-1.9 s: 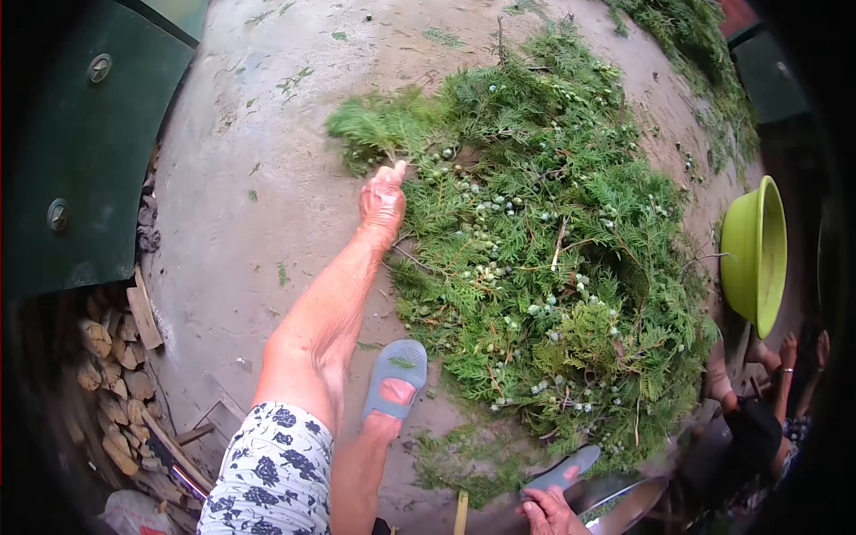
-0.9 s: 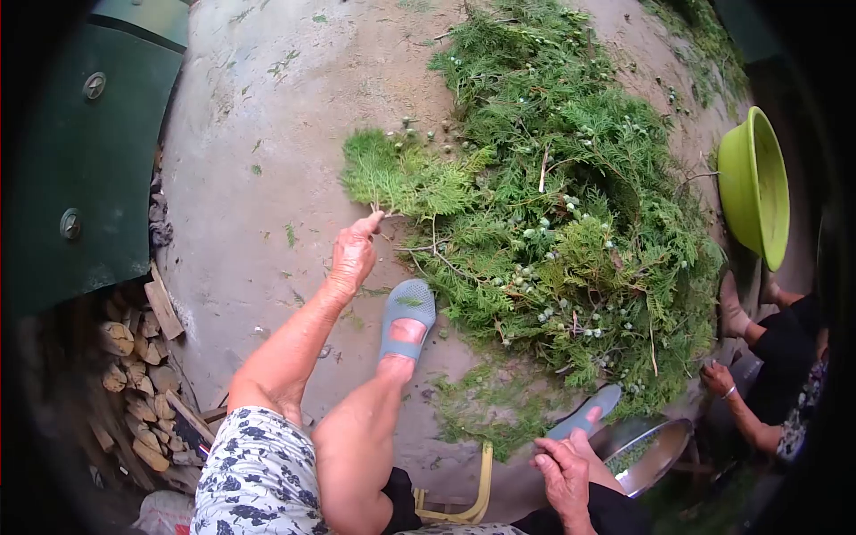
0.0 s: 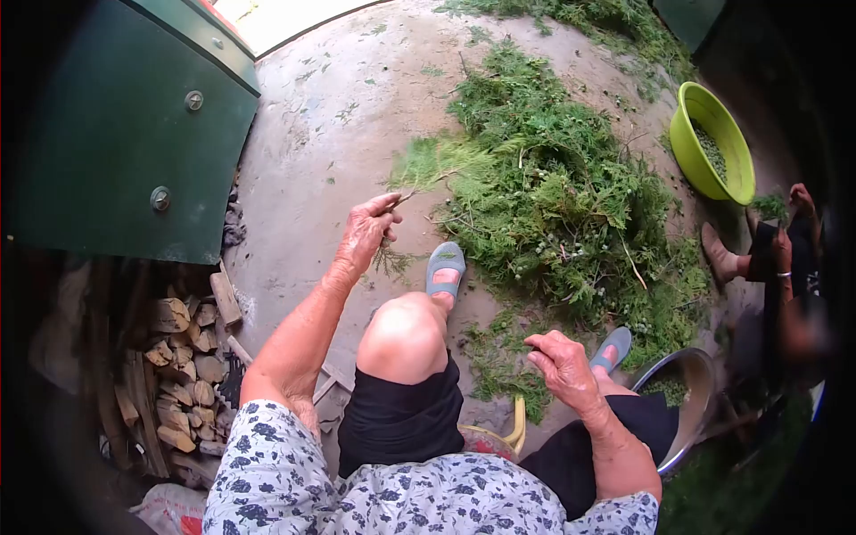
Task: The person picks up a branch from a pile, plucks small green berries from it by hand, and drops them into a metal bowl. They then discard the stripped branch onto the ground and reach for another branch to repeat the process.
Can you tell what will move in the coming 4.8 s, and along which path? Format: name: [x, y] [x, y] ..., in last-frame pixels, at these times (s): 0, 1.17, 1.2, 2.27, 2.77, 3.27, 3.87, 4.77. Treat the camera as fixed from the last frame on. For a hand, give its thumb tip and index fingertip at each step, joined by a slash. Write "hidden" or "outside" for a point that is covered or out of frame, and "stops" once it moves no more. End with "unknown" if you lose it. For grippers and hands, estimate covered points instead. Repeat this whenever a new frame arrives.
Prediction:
small green cypress sprig: [439, 169] [541, 289] [542, 288] [539, 400] hidden hidden hidden hidden
forked cypress branch with yellow-green foliage: [572, 241] [572, 241] [572, 241] [572, 241] [572, 241] [572, 241] [565, 228] [614, 222]
left hand: [390, 216]/[398, 195] [550, 338]/[555, 313] [553, 340]/[556, 315] [570, 245]/[572, 245] [468, 160]/[467, 159] [533, 166]/[533, 165] [532, 181]/[534, 180] [532, 187]/[534, 185]
right hand: [534, 356]/[532, 341] [565, 396]/[578, 383] [560, 401]/[574, 388] [565, 421]/[573, 415] [697, 153]/[689, 139] [588, 260]/[586, 253] [577, 245]/[577, 241] [619, 224]/[616, 225]

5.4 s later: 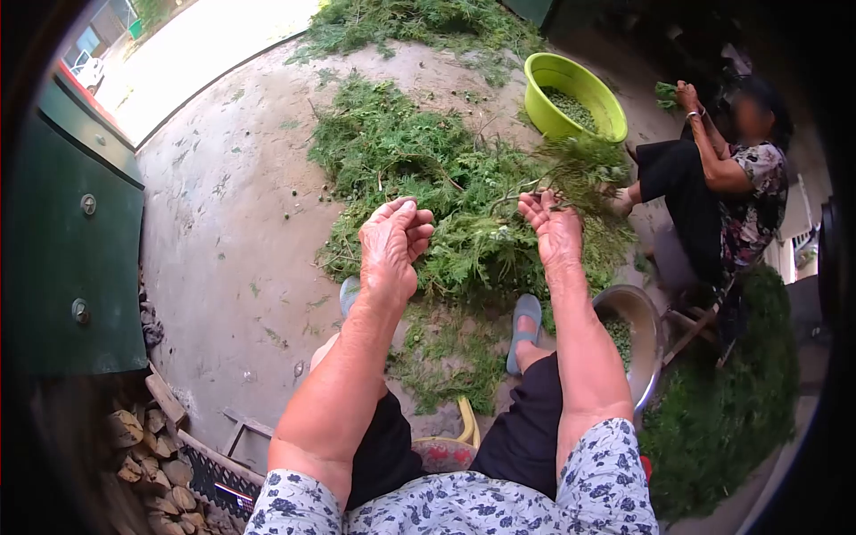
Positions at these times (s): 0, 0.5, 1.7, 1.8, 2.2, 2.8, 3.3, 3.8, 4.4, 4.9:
forked cypress branch with yellow-green foliage: [568, 185] [603, 217] [628, 209] [617, 207] [577, 222] [535, 222] [505, 229] [524, 255] [527, 259] [524, 269]
left hand: [410, 202]/[412, 200] [491, 215]/[481, 204] [473, 188]/[472, 183] [476, 190]/[476, 184] [485, 191]/[487, 187] [498, 177]/[493, 177] [498, 190]/[492, 199] [531, 225]/[533, 227] [537, 230]/[536, 222] [538, 246]/[536, 238]
right hand: [552, 192]/[548, 190] [591, 220]/[585, 218] [620, 213]/[612, 206] [613, 212]/[605, 207] [586, 213]/[574, 212] [517, 247]/[509, 246] [505, 270]/[497, 278] [541, 225]/[538, 217] [564, 218]/[554, 220] [550, 228]/[545, 223]

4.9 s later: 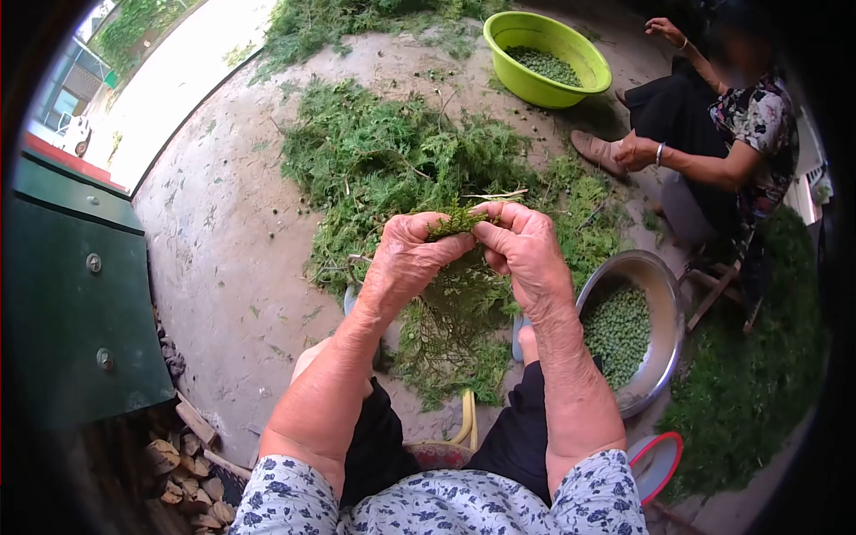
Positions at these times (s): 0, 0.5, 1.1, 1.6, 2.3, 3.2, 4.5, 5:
forked cypress branch with yellow-green foliage: [455, 274] [447, 276] [454, 276] [455, 269] [463, 295] [449, 268] [387, 278] [333, 283]
handful of small green berries: hidden [527, 218] hidden hidden hidden [503, 211] hidden hidden
left hand: [468, 244]/[468, 233] [426, 203]/[427, 197] [435, 199]/[435, 196] [464, 230]/[464, 219] [464, 233]/[465, 219] [441, 220]/[439, 211] [400, 236]/[395, 225] [317, 211]/[324, 208]
right hand: [477, 221]/[474, 214] [537, 185]/[525, 183] [479, 223]/[472, 213] [492, 205]/[484, 217] [515, 196]/[506, 210] [505, 188]/[506, 183] [411, 221]/[417, 220] [457, 167]/[433, 157]

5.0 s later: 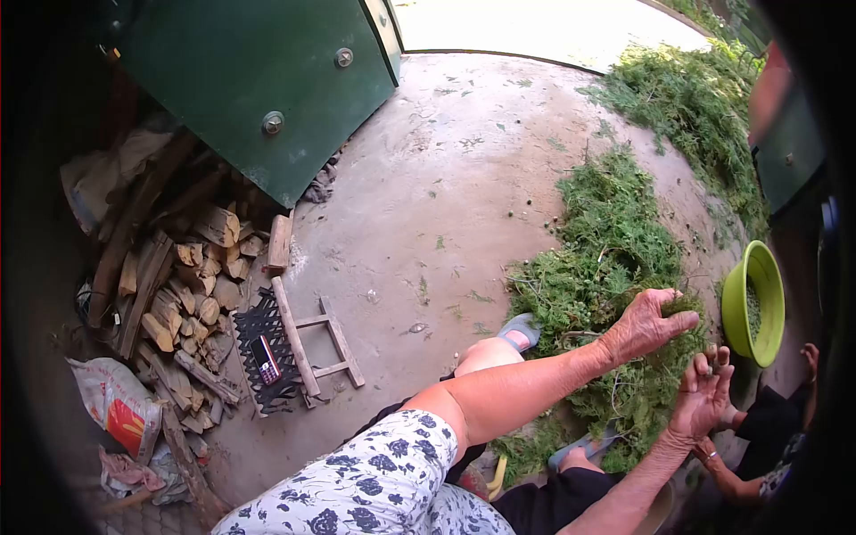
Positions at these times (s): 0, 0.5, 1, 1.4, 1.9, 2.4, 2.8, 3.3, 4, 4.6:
forked cypress branch with yellow-green foliage: [642, 354] [641, 348] [636, 348] [634, 345] [646, 335] [614, 344] [616, 352] [621, 332] [628, 346] [629, 354]
left hand: [689, 318]/[684, 315] [661, 326]/[675, 276] [655, 329]/[674, 283] [653, 325]/[669, 291] [639, 274]/[647, 261] [647, 303]/[635, 316] [646, 325]/[642, 335] [653, 314]/[655, 293] [656, 322]/[654, 319] [656, 339]/[651, 337]
right hand: [727, 365]/[723, 346] [724, 354]/[718, 345] [659, 331]/[663, 320] [669, 326]/[664, 322] [724, 342]/[713, 336] [654, 326]/[646, 320] [654, 318]/[643, 324] [642, 326]/[633, 336] [677, 327]/[686, 313] [668, 324]/[659, 327]

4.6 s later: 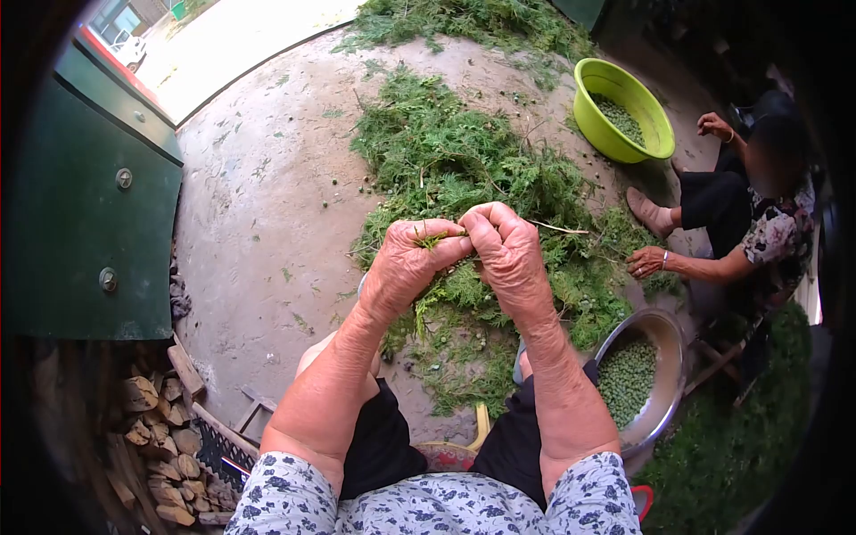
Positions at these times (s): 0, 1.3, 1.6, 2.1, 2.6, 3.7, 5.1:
forked cypress branch with yellow-green foliage: [448, 278] [426, 260] [451, 241] [493, 235] [496, 241] [482, 268] [478, 303]
left hand: [468, 242]/[466, 243] [350, 183]/[375, 177] [358, 170]/[347, 164] [439, 236]/[467, 231] [464, 253]/[483, 241] [479, 254]/[488, 233] [498, 263]/[496, 259]
right hand: [468, 219]/[466, 226] [445, 266]/[449, 278] [477, 238]/[474, 248] [517, 217]/[516, 230] [516, 217]/[516, 234] [507, 216]/[500, 245] [506, 221]/[498, 228]

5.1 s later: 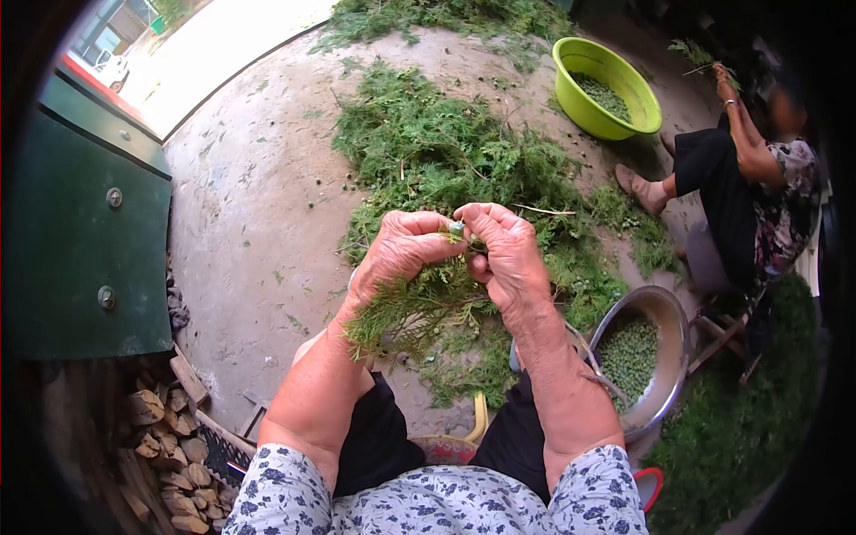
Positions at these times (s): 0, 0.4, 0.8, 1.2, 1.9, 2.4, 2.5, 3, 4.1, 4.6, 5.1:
forked cypress branch with yellow-green foliage: [448, 292] [454, 289] [455, 286] [452, 260] [408, 290] [432, 396] [432, 395] [445, 453] [455, 477] [448, 483] [451, 466]
handful of small green berries: hidden [502, 253] [502, 255] [632, 235] hidden hidden hidden hidden hidden hidden hidden
left hand: [465, 249]/[464, 245] [466, 247]/[459, 248] [473, 242]/[464, 249] [421, 193]/[420, 201] [345, 278]/[351, 285] [389, 402]/[396, 393] [376, 395]/[388, 386] [401, 439]/[417, 441] [474, 462]/[479, 452] [467, 462]/[470, 451] [456, 451]/[465, 449]
right hand: [471, 205]/[464, 213] [485, 213]/[475, 211] [489, 207]/[482, 221] [640, 212]/[632, 212] [703, 391]/[683, 382] [649, 406]/[637, 407] [642, 415]/[628, 414] [561, 494]/[567, 483] [492, 464]/[495, 454] [498, 468]/[491, 454] [536, 456]/[528, 447]

